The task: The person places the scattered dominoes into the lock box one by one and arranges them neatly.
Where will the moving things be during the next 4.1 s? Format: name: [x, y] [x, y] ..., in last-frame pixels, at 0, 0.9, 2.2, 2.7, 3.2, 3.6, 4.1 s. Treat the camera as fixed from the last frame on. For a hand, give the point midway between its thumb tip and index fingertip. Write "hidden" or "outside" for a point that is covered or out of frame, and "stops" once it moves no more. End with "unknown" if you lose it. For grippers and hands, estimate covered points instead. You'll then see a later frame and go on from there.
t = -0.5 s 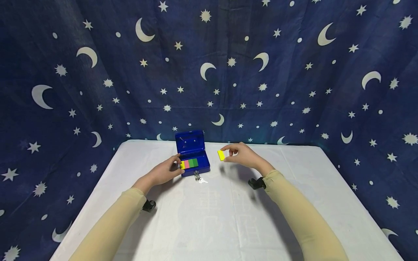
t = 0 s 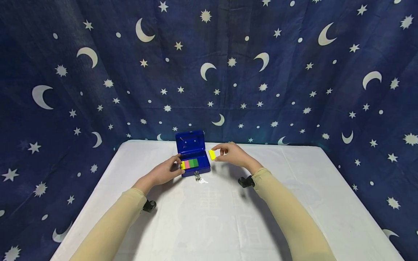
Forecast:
yellow domino: [212, 154] [203, 155] [200, 160] stops
right hand: [214, 155] [205, 155] [202, 160] stops

